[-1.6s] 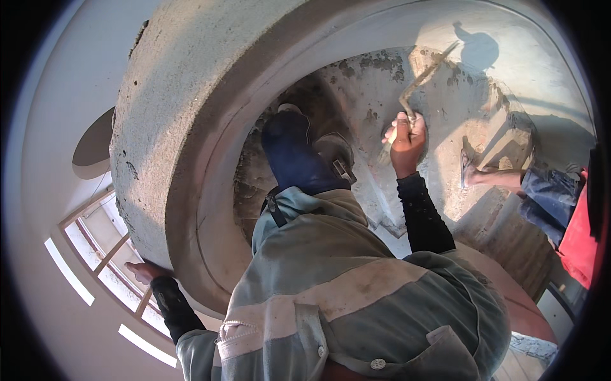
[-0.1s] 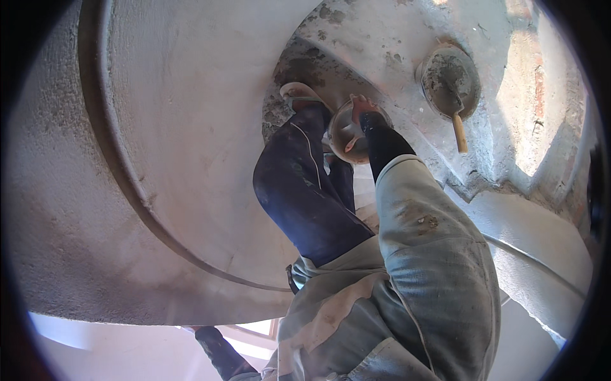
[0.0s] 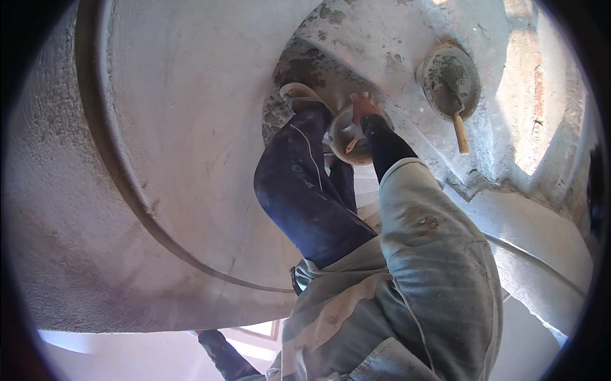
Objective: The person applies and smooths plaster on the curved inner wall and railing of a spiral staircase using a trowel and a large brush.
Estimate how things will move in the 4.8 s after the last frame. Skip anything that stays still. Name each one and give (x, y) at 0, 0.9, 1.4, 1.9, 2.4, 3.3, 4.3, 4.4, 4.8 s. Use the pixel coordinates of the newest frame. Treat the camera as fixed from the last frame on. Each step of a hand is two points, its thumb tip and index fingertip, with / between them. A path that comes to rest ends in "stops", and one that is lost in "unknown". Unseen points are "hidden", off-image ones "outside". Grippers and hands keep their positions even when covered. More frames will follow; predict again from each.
rectangular steel finishing trowel: hidden (400, 80) (392, 47) (375, 49) (417, 15) (223, 299) (134, 338) (142, 331) (203, 313)
wide wooden-handled paintbrush: (353, 144) (353, 144) (353, 144) (376, 102) (411, 34) (258, 322) (192, 299) (193, 292) (252, 295)
round water bucket: (358, 134) (375, 56) (372, 42) (372, 42) (372, 42) (372, 42) hidden hidden hidden
left hand: (180, 309)/(182, 300) (179, 321)/(185, 308) (181, 322)/(189, 305) (182, 322)/(189, 308) (188, 321)/(192, 312) (276, 326)/(264, 336) (197, 335)/(193, 324) (195, 324)/(194, 315) (242, 336)/(244, 331)
right hand: (356, 112)/(357, 103) (383, 61)/(392, 60) (389, 47)/(389, 34) (346, 54)/(358, 55) (407, 30)/(407, 22) (283, 311)/(270, 328) (106, 324)/(84, 304) (123, 323)/(103, 304) (201, 327)/(188, 318)

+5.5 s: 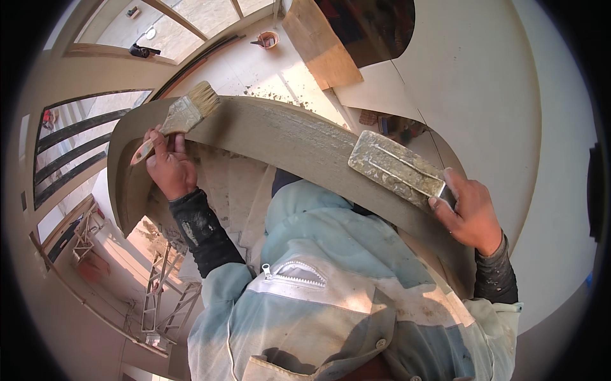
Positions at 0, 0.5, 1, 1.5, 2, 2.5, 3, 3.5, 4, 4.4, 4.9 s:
rectangular steel finishing trowel: (401, 173) (291, 117) (407, 162) (366, 135) (371, 136) (369, 152) (384, 167) (306, 130) (291, 121) (355, 142) (242, 105)
wide wooden-handled paintbrush: (180, 117) (166, 131) (283, 81) (276, 66) (256, 51) (262, 54) (295, 77) (252, 72) (229, 45) (252, 75) (157, 72)
left hand: (152, 135)/(155, 127) (138, 149)/(143, 138) (263, 56)/(264, 60) (282, 52)/(272, 59) (241, 28)/(241, 37) (246, 29)/(243, 36) (288, 50)/(284, 59) (261, 54)/(246, 58) (214, 17)/(214, 27) (244, 52)/(243, 63) (148, 57)/(150, 66)
right hand: (437, 194)/(447, 184) (282, 93)/(304, 104) (408, 146)/(414, 150) (373, 128)/(378, 125) (387, 133)/(388, 130) (367, 132)/(375, 138) (388, 156)/(393, 160) (304, 113)/(314, 121) (283, 103)/(295, 110) (359, 131)/(367, 135) (237, 91)/(254, 96)

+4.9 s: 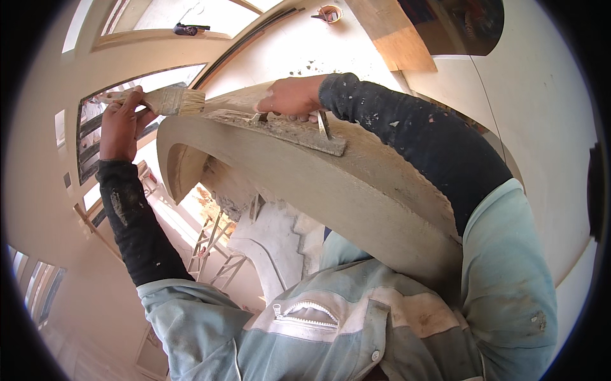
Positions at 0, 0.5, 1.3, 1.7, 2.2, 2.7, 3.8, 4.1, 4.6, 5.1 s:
rectangular steel finishing trowel: (275, 129) (352, 141) (358, 145) (460, 229) (415, 165) (422, 174) (418, 187) (422, 231) (412, 201) (490, 254)
wide wooden-handled paintbrush: (158, 100) (173, 187) (187, 121) (215, 121) (213, 118) (210, 120) (195, 113) (198, 124) (271, 96) (456, 184)
left hand: (139, 86)/(148, 94) (142, 186)/(148, 181) (132, 120)/(145, 114) (157, 104)/(173, 94) (148, 104)/(163, 100) (147, 107)/(162, 102) (133, 111)/(147, 102) (129, 120)/(143, 107) (203, 51)/(214, 50) (471, 172)/(445, 168)
right hand: (265, 111)/(291, 114) (344, 116)/(362, 125) (353, 126)/(364, 119) (471, 222)/(475, 222) (430, 160)/(430, 140) (446, 176)/(454, 158) (418, 165)/(431, 176) (445, 227)/(452, 217) (424, 191)/(433, 190) (499, 244)/(502, 252)

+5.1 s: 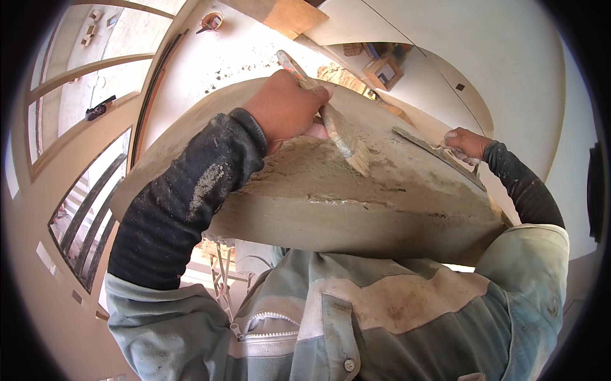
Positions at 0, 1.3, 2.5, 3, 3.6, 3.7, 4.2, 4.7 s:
rectangular steel finishing trowel: (439, 157) (409, 150) (327, 138) (442, 163) (354, 183) (388, 187) (506, 217) (349, 178)
wide wooden-handled paintbrush: (327, 116) (148, 276) (238, 264) (231, 250) (233, 250) (238, 252) (232, 225) (255, 236)
left hand: (331, 97)/(313, 108) (122, 299)/(120, 282) (228, 268)/(230, 265) (225, 251)/(228, 247) (226, 254)/(228, 248) (229, 255)/(232, 252) (225, 224)/(225, 221) (246, 238)/(245, 234)
right hand: (443, 143)/(453, 149) (414, 140)/(425, 140) (334, 130)/(345, 119) (447, 155)/(460, 158) (333, 170)/(354, 164) (380, 174)/(390, 165) (516, 209)/(520, 214) (340, 159)/(373, 157)

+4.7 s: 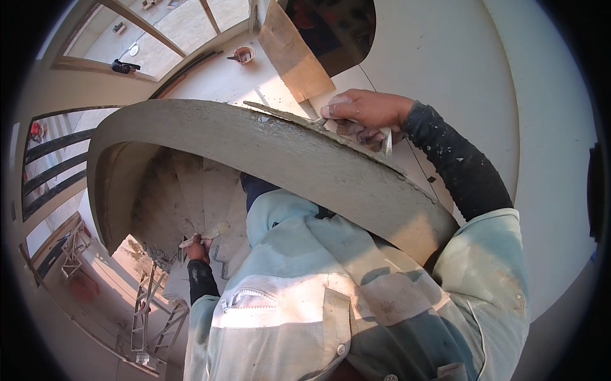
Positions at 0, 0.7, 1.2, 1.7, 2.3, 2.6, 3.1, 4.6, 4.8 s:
rectangular steel finishing trowel: (325, 133) (430, 141) (271, 142) (441, 217) (433, 190) (293, 116) (432, 192) (466, 247) (365, 158)
wide wooden-handled paintbrush: (204, 236) (182, 204) (172, 188) (176, 139) (313, 112) (166, 120) (327, 133) (135, 103) (120, 114)
left hand: (195, 233)/(195, 231) (171, 199)/(172, 199) (163, 183)/(163, 182) (142, 134)/(149, 125) (311, 96)/(298, 94) (142, 120)/(143, 118) (322, 113)/(319, 112) (118, 119)/(117, 107) (96, 124)/(102, 121)
right hand: (325, 111)/(344, 127) (448, 161)/(467, 164) (263, 150)/(285, 144) (452, 232)/(467, 224) (450, 209)/(462, 209) (306, 133)/(331, 125) (450, 216)/(461, 208) (472, 264)/(476, 260) (384, 180)/(400, 170)

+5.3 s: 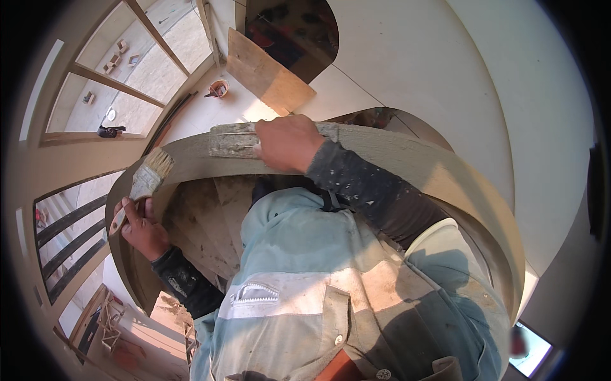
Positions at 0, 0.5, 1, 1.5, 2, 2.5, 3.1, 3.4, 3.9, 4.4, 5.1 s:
rectangular steel finishing trowel: (263, 141) (425, 121) (285, 133) (319, 133) (355, 153) (384, 164) (402, 169) (381, 176) (395, 182) (425, 174) (492, 169)
wide wooden-handled paintbrush: (144, 184) (147, 173) (162, 252) (169, 234) (167, 232) (163, 224) (160, 221) (158, 213) (143, 208) (153, 156) (520, 132)
left hand: (126, 201)/(127, 196) (134, 190)/(131, 184) (147, 267)/(153, 264) (148, 250)/(155, 248) (146, 248)/(146, 243) (142, 240)/(143, 236) (138, 236)/(137, 231) (139, 229)/(140, 225) (139, 226)/(123, 221) (140, 181)/(123, 168) unknown
right hand: (267, 146)/(271, 140) (451, 117)/(455, 126) (267, 116)/(294, 118) (309, 116)/(329, 124) (344, 138)/(359, 142) (376, 150)/(381, 150) (395, 153)/(404, 157) (380, 155)/(385, 160) (398, 162)/(400, 168) (428, 163)/(433, 170) (500, 188)/(507, 190)

